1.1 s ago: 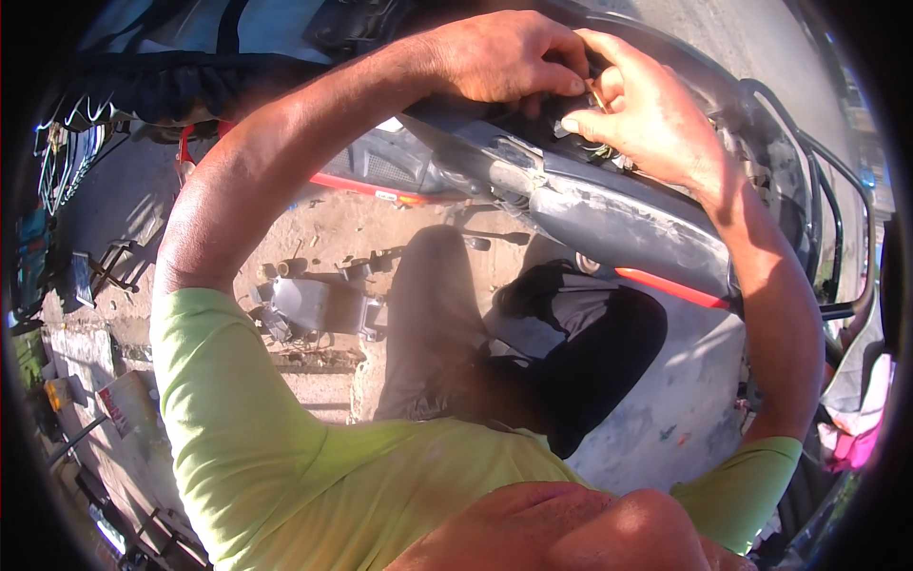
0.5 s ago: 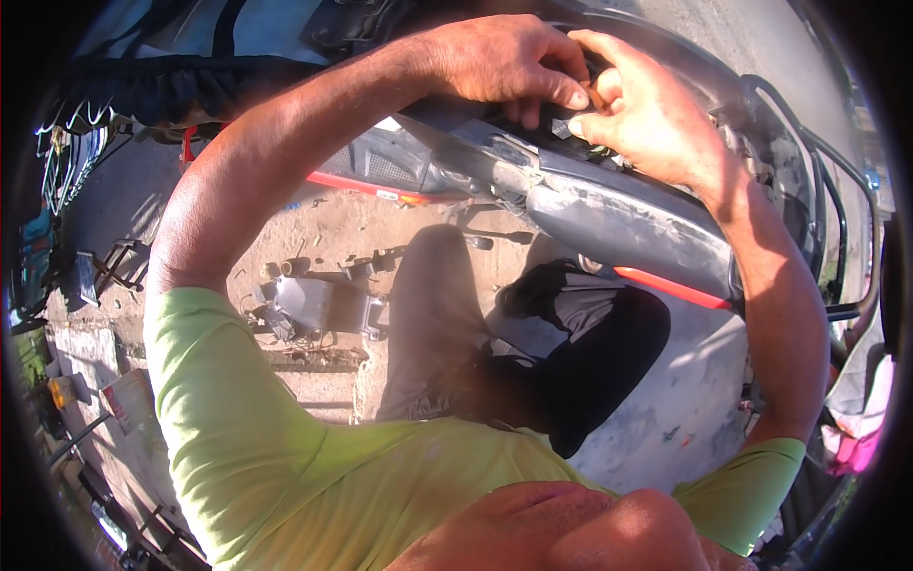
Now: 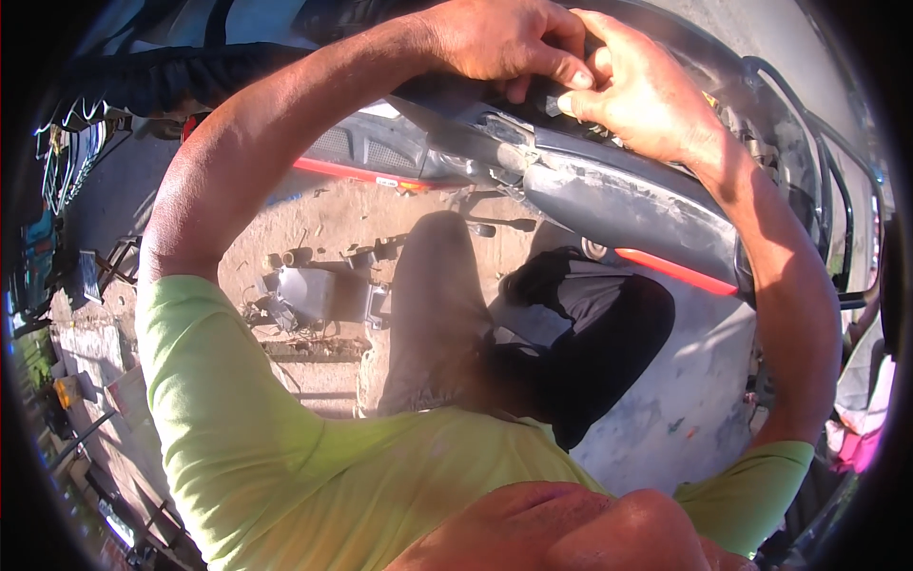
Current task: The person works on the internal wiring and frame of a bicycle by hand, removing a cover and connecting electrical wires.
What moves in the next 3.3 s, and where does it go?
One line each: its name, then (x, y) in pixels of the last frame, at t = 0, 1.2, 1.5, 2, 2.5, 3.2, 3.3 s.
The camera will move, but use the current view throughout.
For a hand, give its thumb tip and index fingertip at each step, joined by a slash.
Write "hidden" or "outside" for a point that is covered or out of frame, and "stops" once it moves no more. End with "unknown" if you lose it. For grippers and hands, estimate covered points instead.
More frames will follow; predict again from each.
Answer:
small black rectangular electrical module: hidden hidden hidden (575, 21) (577, 35) (585, 47) (586, 47)
white wiring connector with wires: hidden (591, 65) (603, 71) (608, 70) (613, 62) stops
left hand: (591, 74)/(575, 75) (568, 57)/(579, 34) (548, 61)/(550, 43) (543, 21)/(546, 15) (556, 43)/(552, 38) (564, 62)/(550, 67) (564, 63)/(550, 68)
right hand: (569, 91)/(556, 27) (597, 83)/(590, 70) (606, 87)/(599, 77) (634, 66)/(607, 61) (636, 58)/(602, 40) (613, 58)/(590, 49) (612, 58)/(590, 49)

